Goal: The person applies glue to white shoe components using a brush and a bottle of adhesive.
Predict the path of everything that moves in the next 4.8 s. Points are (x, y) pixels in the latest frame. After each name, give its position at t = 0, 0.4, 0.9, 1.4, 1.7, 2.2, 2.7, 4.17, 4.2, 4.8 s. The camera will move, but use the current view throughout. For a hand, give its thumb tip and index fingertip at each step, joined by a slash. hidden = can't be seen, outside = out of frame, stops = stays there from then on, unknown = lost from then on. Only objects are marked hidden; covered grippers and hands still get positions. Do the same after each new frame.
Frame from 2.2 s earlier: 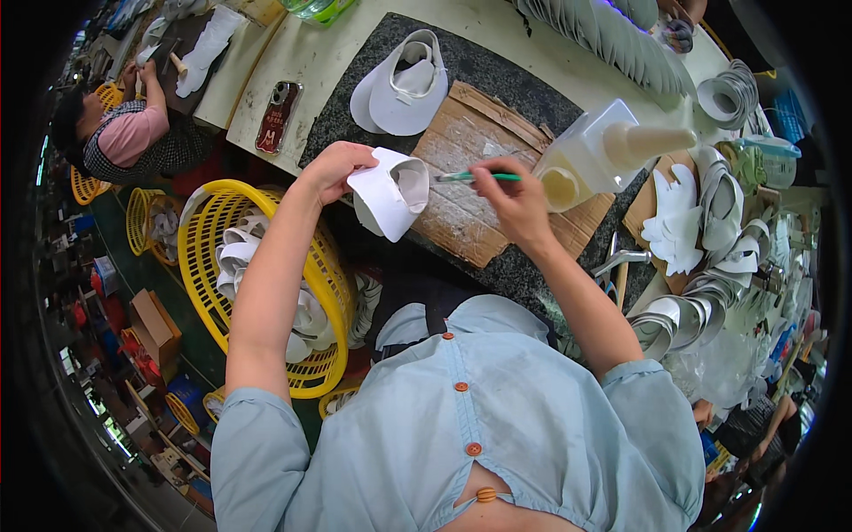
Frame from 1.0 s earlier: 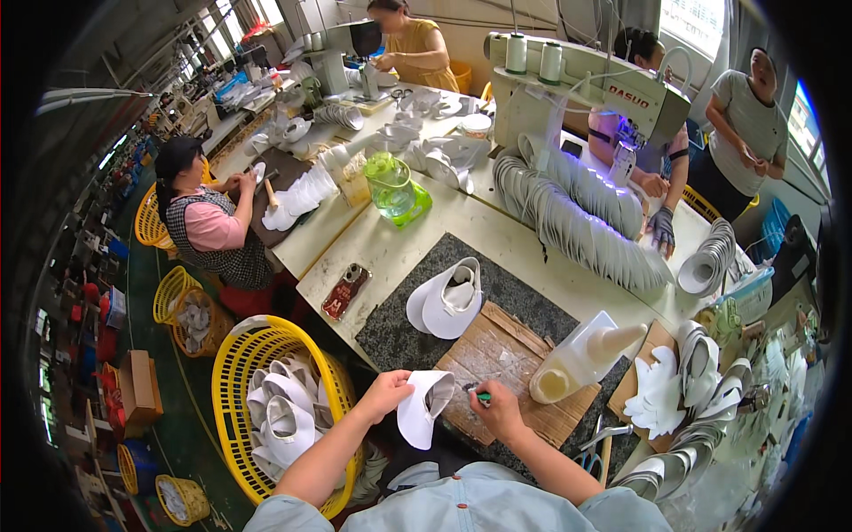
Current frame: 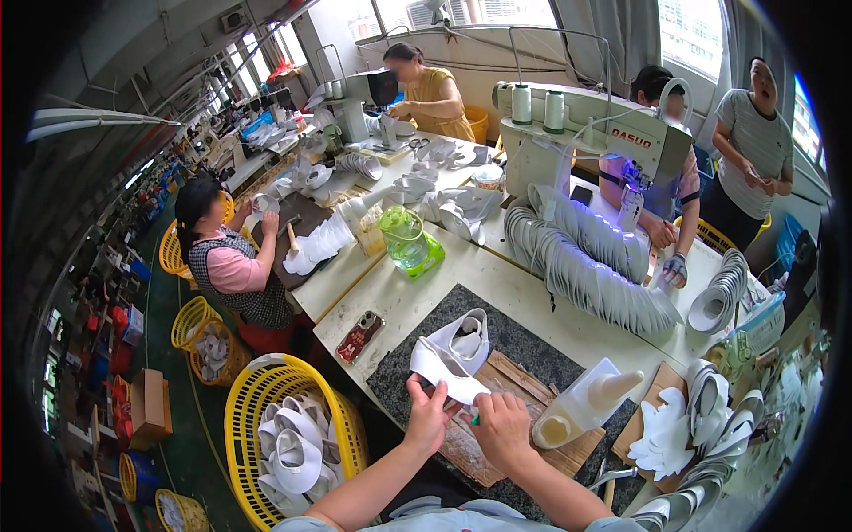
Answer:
green glue brush: (477, 419) (480, 419) (500, 404) (517, 430) (581, 437) (574, 442) (486, 420) (586, 442) (581, 446) (546, 437)
white shoe upper: (446, 371) (442, 381) (442, 369) (452, 381) (453, 410) (449, 416) (460, 422) (458, 411) (463, 413) (522, 440)
left hand: (442, 384)/(429, 372) (448, 392)/(436, 379) (434, 399)/(441, 403) (435, 409)/(428, 404) (425, 415)/(418, 408) (424, 420)/(421, 407) (441, 429)/(438, 418) (418, 418)/(411, 394) (424, 422)/(420, 397) (472, 451)/(480, 417)
right hand: (469, 419)/(481, 409) (483, 410)/(489, 406) (479, 398)/(486, 398) (497, 429)/(506, 421) (578, 434)/(582, 431) (581, 434)/(578, 434) (484, 423)/(482, 416) (587, 439)/(583, 437) (591, 440)/(585, 440) (573, 446)/(565, 434)

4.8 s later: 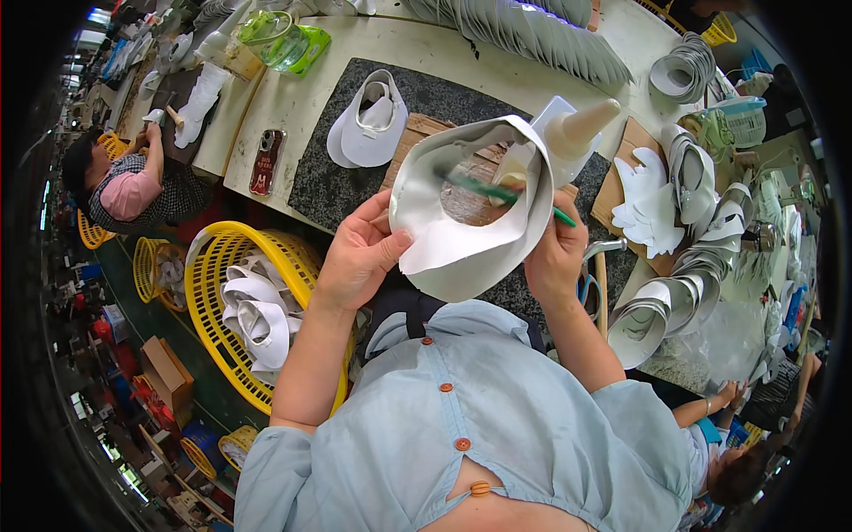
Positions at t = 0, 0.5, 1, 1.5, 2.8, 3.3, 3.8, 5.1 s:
green glue brush: (503, 196) (624, 184) (462, 214) (495, 221) (454, 180) (446, 200) (452, 206) (480, 207)
white shoe upper: (471, 206) (442, 191) (437, 176) (413, 180) (314, 267) (212, 375) (215, 346) hidden
left hand: (408, 237)/(407, 188) (384, 219)/(379, 178) (389, 214)/(378, 176) (367, 213)/(361, 176) (300, 296)/(278, 270) (213, 392)/(207, 393) (214, 373)/(206, 370) (261, 308)/(242, 298)
right hand: (543, 204)/(528, 190) (662, 203)/(641, 191) (484, 210)/(475, 195) (521, 206)/(506, 203) (481, 152)/(465, 163) (465, 171)/(456, 183) (469, 176)/(461, 187) (505, 182)/(493, 191)

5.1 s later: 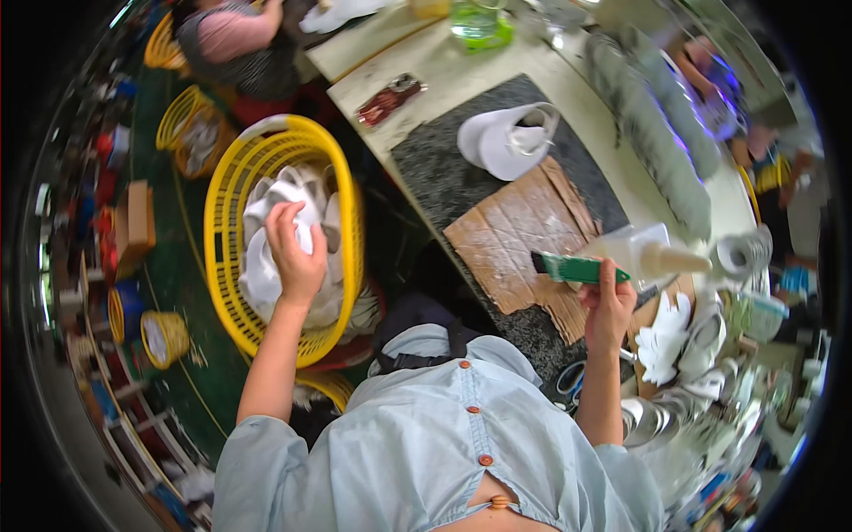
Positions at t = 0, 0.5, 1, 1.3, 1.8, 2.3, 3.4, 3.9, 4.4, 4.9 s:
green glue brush: (579, 269) (600, 287) (600, 292) (600, 295) (616, 297) (612, 314) (594, 248) (616, 242) (582, 286) (617, 261)
white shoe upper: (516, 141) (517, 148) (475, 112) (443, 99) (456, 225) (462, 254) (503, 234) (537, 235) (546, 220) (557, 233)
left hand: (319, 224)/(308, 202) (545, 124)/(569, 118) (449, 119)/(445, 108) (427, 143)/(415, 111) (433, 216)/(436, 210) (441, 254)/(437, 222) (490, 224)/(497, 196) (521, 213)/(533, 207) (533, 196)/(546, 193) (549, 236)/(555, 197)
right hand: (611, 263)/(594, 263) (623, 283)/(608, 285) unknown

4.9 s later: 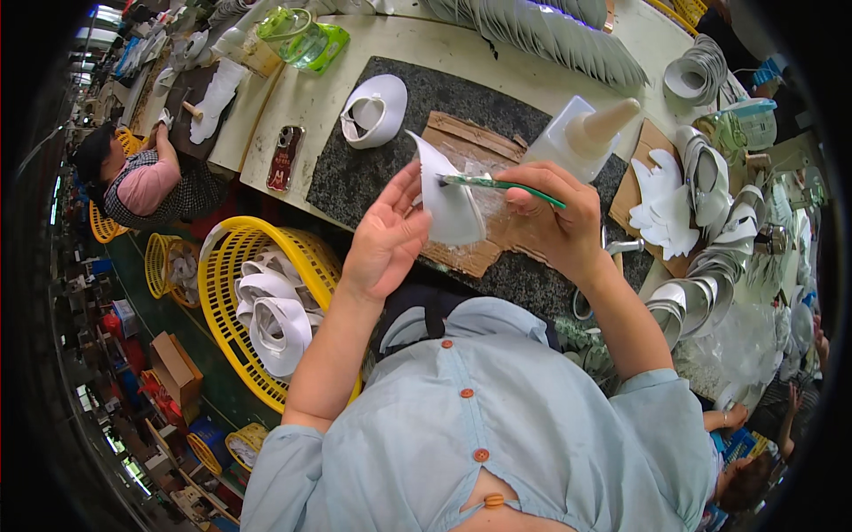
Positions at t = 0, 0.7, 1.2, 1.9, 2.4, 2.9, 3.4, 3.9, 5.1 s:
green glue brush: (501, 186) (515, 179) (533, 148) (541, 182) (554, 204) (516, 175) (549, 213) (518, 199) (502, 144)
white shoe upper: (447, 193) (451, 228) (440, 180) (437, 155) (399, 157) (448, 169) (425, 164) (424, 171) (411, 210)
left hand: (425, 208)/(423, 164) (443, 224)/(446, 194) (407, 177)/(433, 167) (368, 147)/(417, 127) (392, 196)/(370, 135) (405, 179)/(414, 145) (362, 169)/(374, 136) (369, 174)/(376, 145) (368, 190)/(390, 169)
right hand: (510, 200)/(503, 181) (546, 166)/(522, 168) (551, 133)/(530, 143) (556, 175)/(544, 170) (562, 198)/(563, 203) (554, 177)/(541, 171) (575, 196)/(553, 200) (554, 193)/(530, 189) (463, 148)/(473, 123)

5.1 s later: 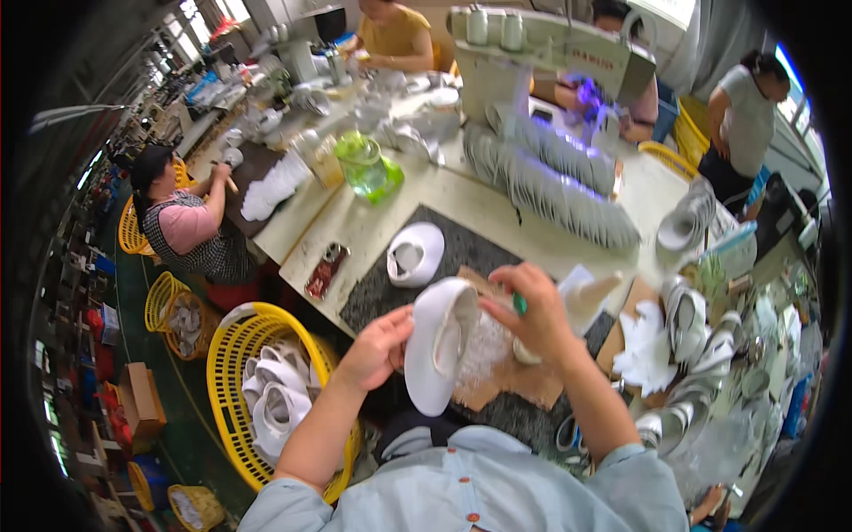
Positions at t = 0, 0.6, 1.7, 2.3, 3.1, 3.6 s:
green glue brush: (519, 303) (496, 293) (529, 277) (579, 313) (515, 318) (487, 307)
white shoe upper: (442, 343) (452, 336) (480, 313) (416, 315) (440, 304) (439, 324)
left hand: (412, 321)/(430, 308) (427, 317)/(449, 316) (453, 336)/(466, 331) (387, 298)/(397, 298) (434, 272)/(437, 278) (434, 302)/(435, 303)
right hand: (490, 302)/(501, 285) (483, 292)/(494, 272) (512, 277)/(524, 265) (580, 310)/(580, 308) (520, 322)/(517, 317) (489, 309)/(486, 306)

